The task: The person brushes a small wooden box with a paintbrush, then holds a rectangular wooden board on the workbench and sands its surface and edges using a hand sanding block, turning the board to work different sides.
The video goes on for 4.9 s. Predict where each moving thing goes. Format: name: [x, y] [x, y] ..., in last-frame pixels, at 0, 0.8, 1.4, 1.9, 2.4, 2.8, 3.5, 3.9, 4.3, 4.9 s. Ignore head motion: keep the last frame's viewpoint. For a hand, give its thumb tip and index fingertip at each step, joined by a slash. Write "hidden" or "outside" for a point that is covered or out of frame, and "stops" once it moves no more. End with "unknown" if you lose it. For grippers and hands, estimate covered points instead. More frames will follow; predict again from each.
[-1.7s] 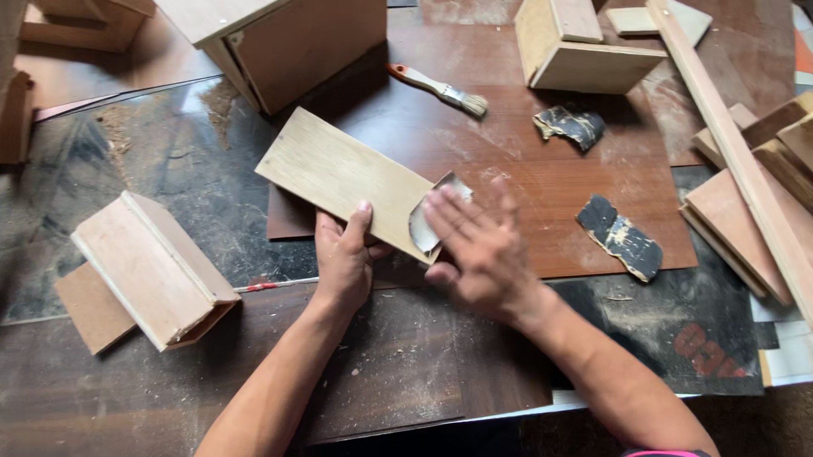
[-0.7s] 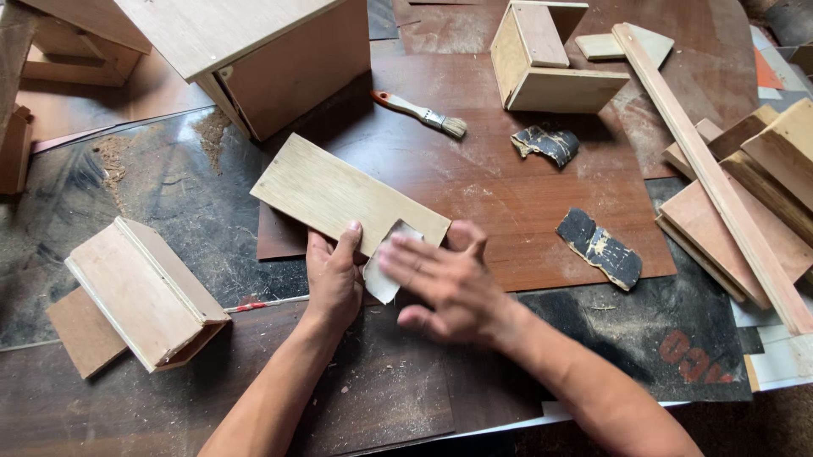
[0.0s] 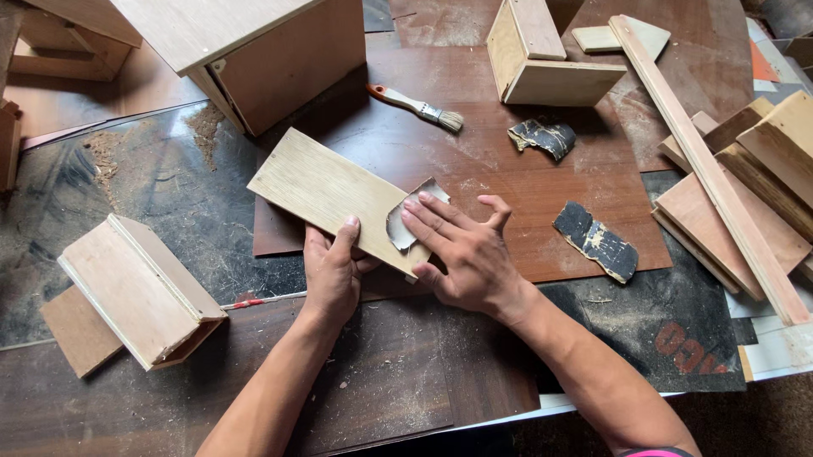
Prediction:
pale rectangular wooden board piece: [346, 203] [349, 200] [349, 200] [351, 202] [357, 202] [357, 201] [354, 203] [365, 189] [399, 185] [407, 200]
small white-backed sandpaper piece: [415, 215] [386, 253] [382, 255] [410, 222] [402, 239] [413, 221] [384, 266] [429, 211] [449, 191] [469, 190]
left hand: [351, 221]/[342, 204] [349, 218]/[338, 197] [348, 215]/[341, 197] [355, 220]/[348, 204] [358, 221]/[353, 204] [359, 221]/[353, 205] [345, 219]/[349, 203] [355, 217]/[362, 213] [364, 226]/[286, 168] [366, 250]/[334, 199]
right hand: [402, 284]/[392, 234] [399, 293]/[386, 242] [393, 303]/[385, 243] [403, 282]/[394, 230] [409, 294]/[392, 250] [400, 295]/[397, 240] [400, 321]/[385, 266] [417, 253]/[422, 214] [454, 220]/[447, 192] [459, 221]/[448, 206]

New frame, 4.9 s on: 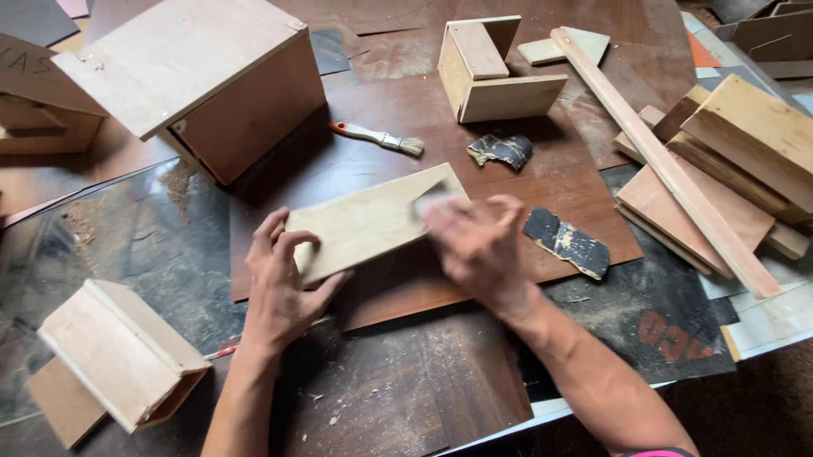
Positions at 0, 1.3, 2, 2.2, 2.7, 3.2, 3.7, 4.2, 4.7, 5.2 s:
small white-backed sandpaper piece: [432, 206] [366, 270] [397, 224] [417, 207] [434, 191] [432, 192] [443, 179] [443, 180] [438, 183] [435, 185]
left hand: [343, 276]/[305, 232] [363, 313]/[305, 220] [365, 306]/[314, 228] stops
right hand: [428, 236]/[414, 223] [396, 279]/[370, 273] [426, 239]/[391, 232] [431, 237]/[404, 222] [448, 216]/[417, 202] [437, 215]/[415, 205] [444, 199]/[428, 192] [450, 200]/[430, 187] [444, 208]/[418, 198] [441, 205]/[421, 196]

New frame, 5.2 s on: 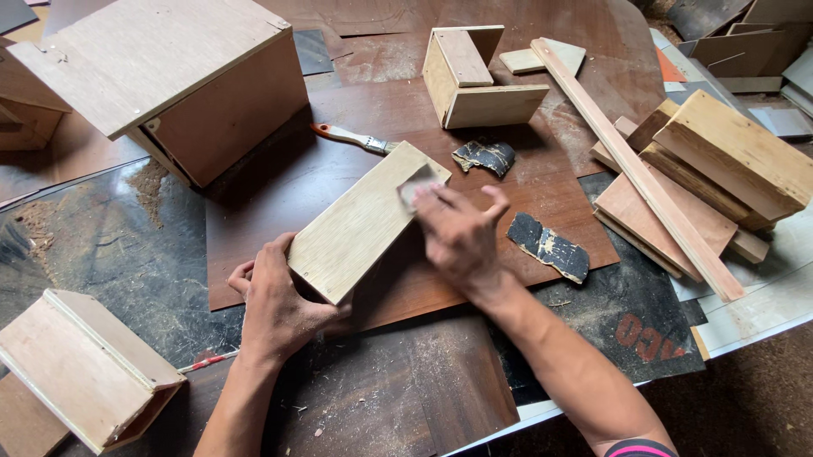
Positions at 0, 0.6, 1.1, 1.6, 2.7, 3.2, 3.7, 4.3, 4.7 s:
small white-backed sandpaper piece: [419, 190] [385, 225] [362, 250] [352, 262] [331, 286] [330, 284] [331, 283] [403, 197] [349, 249]
right hand: [425, 210]/[405, 201] [411, 253]/[379, 238] [392, 271]/[361, 258] [376, 275]/[346, 269] [357, 309]/[337, 307] [363, 297]/[336, 292] [362, 300]/[335, 302] [424, 213]/[387, 204] [378, 262]/[344, 261]

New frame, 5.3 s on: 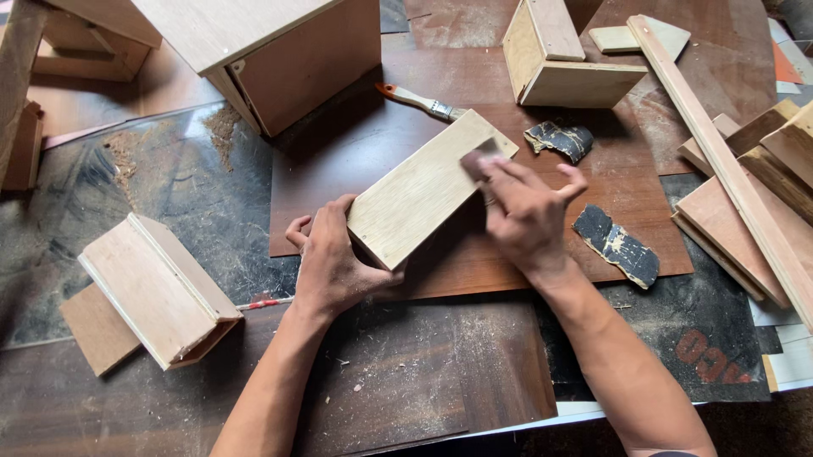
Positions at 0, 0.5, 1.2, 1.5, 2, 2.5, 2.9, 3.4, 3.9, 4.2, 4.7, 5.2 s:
pale rectangular wooden board piece: [431, 189] [431, 187] [434, 177] [433, 177] [433, 169] [439, 172] [401, 162] [393, 160] [390, 168] stops
small white-backed sandpaper piece: [481, 161] [487, 162] [402, 251] [420, 230] [400, 238] [446, 198] [446, 201] [407, 237] [441, 210] [415, 227] [452, 203] [456, 203]
left hand: [400, 278]/[355, 198] [401, 277]/[356, 198] [420, 266]/[357, 197] [420, 264]/[360, 197] [417, 255]/[361, 191] [407, 262]/[382, 201] [415, 257]/[377, 224] [411, 248]/[384, 230] [414, 260]/[398, 241] stops
right hand: [483, 183]/[460, 172] [487, 184]/[471, 170] [430, 255]/[407, 251] [435, 244]/[416, 242] [431, 245]/[408, 243] [452, 224]/[436, 216] [448, 232]/[427, 223] [434, 248]/[413, 243] [446, 238]/[424, 224] [440, 246]/[416, 234] [444, 239]/[434, 220] [447, 235]/[436, 219]

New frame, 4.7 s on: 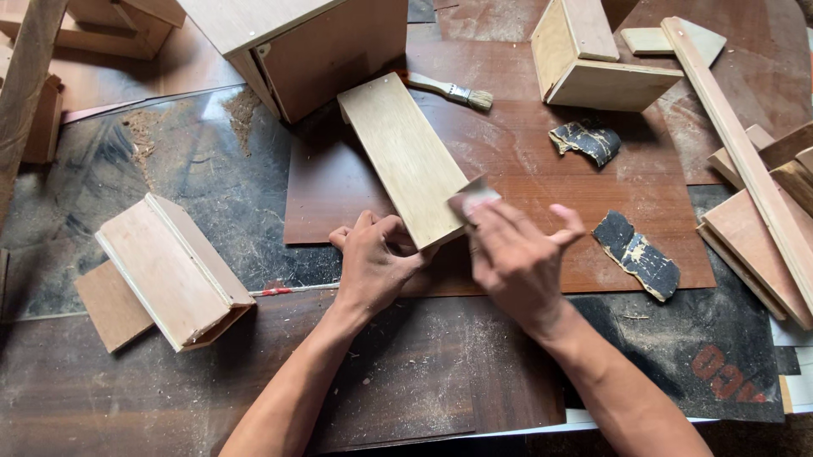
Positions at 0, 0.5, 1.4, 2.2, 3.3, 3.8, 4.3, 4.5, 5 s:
small white-backed sandpaper piece: [473, 201] [477, 201] [481, 198] [471, 200] [423, 239] [451, 213] [480, 196] [420, 238] [442, 221]
right hand: [462, 236]/[453, 217] [465, 233]/[455, 216] [467, 230]/[456, 215] [470, 231]/[455, 222] [447, 257]/[430, 247] [460, 240]/[444, 224] [472, 225]/[458, 209] [446, 251]/[428, 236] [459, 243]/[445, 228]

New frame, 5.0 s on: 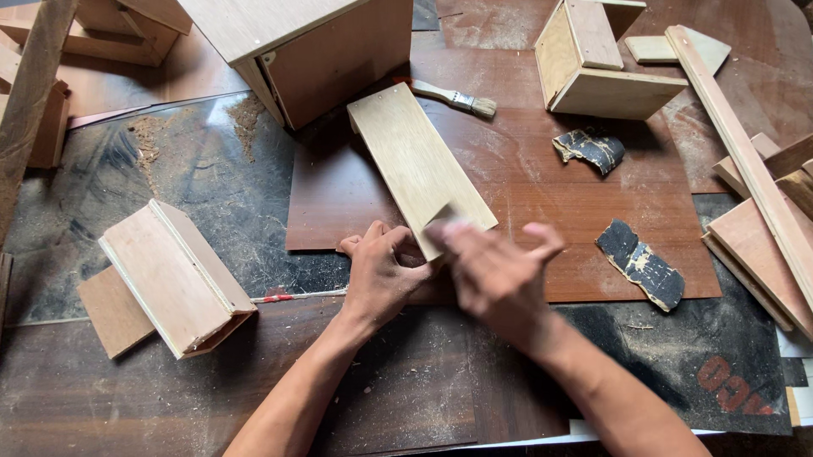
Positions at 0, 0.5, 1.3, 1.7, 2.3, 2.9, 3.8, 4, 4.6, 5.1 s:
pale rectangular wooden board piece: [420, 170] [418, 171] [446, 165] [466, 185] [467, 192] [471, 195] [471, 186] stops
small white-backed sandpaper piece: [445, 227] [470, 210] [448, 228] [469, 212] [427, 256] [472, 204] [409, 232] [446, 164] [411, 187] [441, 148]
left hand: [435, 264]/[420, 245] [429, 268]/[419, 244] [439, 275]/[380, 184] [449, 275]/[377, 185] [442, 277]/[357, 178] [447, 279]/[359, 179] [449, 267]/[350, 166] [453, 268]/[350, 173] [450, 259]/[344, 170] [449, 266]/[339, 173]
right hand: [462, 249]/[448, 234] [467, 244]/[460, 233] [450, 262]/[447, 254] [460, 251]/[458, 233] [449, 274]/[431, 261] [463, 243]/[453, 230] [428, 238]/[414, 229] [434, 204]/[426, 203] [424, 201]/[408, 194] [432, 188]/[417, 181]

